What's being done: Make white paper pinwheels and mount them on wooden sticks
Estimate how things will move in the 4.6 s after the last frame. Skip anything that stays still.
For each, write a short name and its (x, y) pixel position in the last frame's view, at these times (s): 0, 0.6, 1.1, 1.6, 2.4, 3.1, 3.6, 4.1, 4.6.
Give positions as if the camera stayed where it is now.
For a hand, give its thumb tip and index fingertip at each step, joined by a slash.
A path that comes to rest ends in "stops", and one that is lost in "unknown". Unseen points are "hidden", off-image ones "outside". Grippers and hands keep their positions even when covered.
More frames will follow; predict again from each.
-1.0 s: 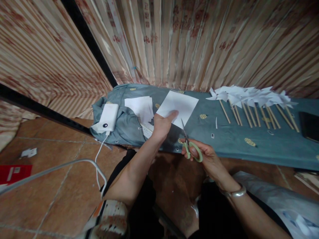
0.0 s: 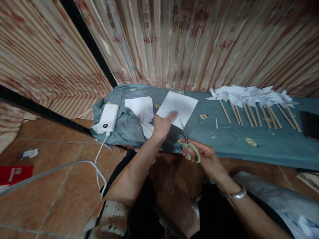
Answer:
white square paper: (178, 108) (181, 112) (183, 112) (184, 113) (186, 114) (186, 114) (183, 112) (200, 134) (209, 125)
green-handled scissors: (187, 141) (190, 141) (191, 142) (192, 141) (192, 141) (192, 141) (203, 140) (225, 132) (231, 129)
left hand: (179, 112)/(175, 108) (182, 116)/(178, 112) (183, 117)/(179, 111) (184, 119)/(181, 115) (185, 119)/(182, 116) (186, 119)/(182, 116) (184, 116)/(179, 111) (197, 137)/(197, 131) (203, 123)/(202, 125)
right hand: (186, 149)/(181, 142) (188, 148)/(182, 141) (188, 148)/(184, 141) (190, 148)/(185, 141) (190, 147)/(185, 142) (190, 148)/(185, 142) (201, 145)/(196, 140) (214, 139)/(217, 132) (217, 132)/(221, 129)

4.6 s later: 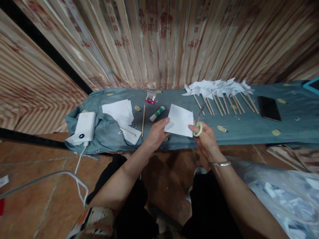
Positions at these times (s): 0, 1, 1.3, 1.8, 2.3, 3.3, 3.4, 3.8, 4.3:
white square paper: (180, 121) (166, 110) (169, 112) (170, 113) (170, 113) (169, 113) (170, 113) (172, 115) (172, 116)
green-handled scissors: (198, 121) (182, 141) stops
left hand: (172, 120)/(174, 121) (164, 111)/(163, 110) (167, 112)/(167, 112) (166, 113)/(167, 112) (167, 114)/(167, 113) (166, 114)/(166, 113) (167, 114)/(167, 113) (169, 115)/(169, 115) (170, 116)/(170, 116)
right hand: (188, 126)/(192, 123) (181, 145)/(175, 141) stops

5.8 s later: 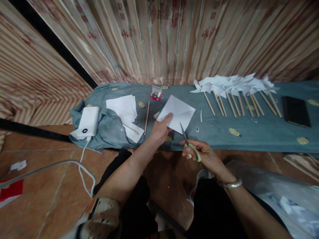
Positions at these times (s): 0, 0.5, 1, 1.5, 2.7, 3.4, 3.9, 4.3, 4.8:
white square paper: (176, 114) (173, 113) (188, 136) (187, 134) (181, 121) (182, 120) (182, 119) (180, 120) (174, 116)
green-handled scissors: (188, 143) (206, 132) (210, 125) (206, 123) (201, 118) (203, 120) (201, 122) (197, 126) (190, 130)
left hand: (174, 113)/(174, 112) (171, 113)/(170, 110) (186, 134)/(185, 131) (188, 129)/(185, 130) (186, 126)/(181, 122) (188, 125)/(180, 119) (186, 124)/(180, 119) (185, 125)/(179, 118) (178, 121)/(174, 116)
right hand: (185, 148)/(180, 147) (203, 138)/(197, 134) (201, 133)/(202, 126) (196, 132)/(199, 125) (191, 120)/(195, 118) (192, 123)/(195, 120) (190, 126)/(194, 125) (186, 132)/(190, 129) (184, 133)/(184, 131)

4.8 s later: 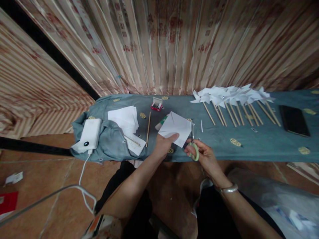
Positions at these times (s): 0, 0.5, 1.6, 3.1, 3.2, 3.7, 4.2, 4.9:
white square paper: (176, 129) (169, 124) (181, 134) (180, 135) (180, 134) (173, 125) (170, 122) (173, 123)
green-handled scissors: (193, 143) (188, 151) (199, 138) (199, 139) (198, 139) (192, 146) (184, 155) (185, 153)
left hand: (180, 134)/(176, 128) (174, 129)/(170, 122) (186, 141)/(181, 134) (184, 141)/(179, 132) (185, 141)/(179, 131) (177, 132)/(173, 126) (173, 129)/(169, 122) (176, 130)/(172, 124)
right hand: (187, 147)/(186, 143) (184, 153)/(180, 150) (191, 141)/(192, 140) (189, 143)/(192, 140) (189, 144)/(193, 141) (187, 148)/(183, 145) (181, 161)/(176, 155) (181, 159)/(176, 155)

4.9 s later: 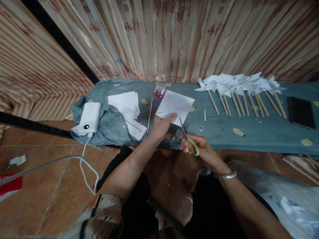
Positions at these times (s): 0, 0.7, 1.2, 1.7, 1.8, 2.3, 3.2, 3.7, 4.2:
white square paper: (176, 108) (175, 107) (177, 109) (178, 109) (179, 110) (179, 110) stops
left hand: (179, 114)/(175, 109) (178, 114)/(174, 110) (180, 117)/(176, 114) (180, 118)/(176, 115) (181, 119)/(177, 115) (181, 120)/(177, 115) stops

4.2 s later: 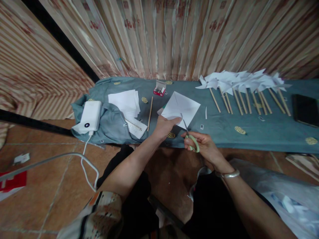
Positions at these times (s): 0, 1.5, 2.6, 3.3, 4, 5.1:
white square paper: (181, 110) (181, 108) (192, 123) (189, 109) (180, 104) (181, 105)
green-handled scissors: (189, 135) (189, 136) (214, 120) (208, 116) (193, 134) (193, 135)
left hand: (184, 119)/(179, 115) (184, 118)/(179, 114) (189, 129)/(186, 125) (185, 107)/(184, 110) (176, 103)/(174, 104) (176, 104)/(175, 105)
right hand: (184, 140)/(182, 138) (184, 141)/(182, 140) (202, 127)/(205, 122) (200, 116)/(201, 116) (191, 138)/(184, 139) (189, 140)/(184, 140)

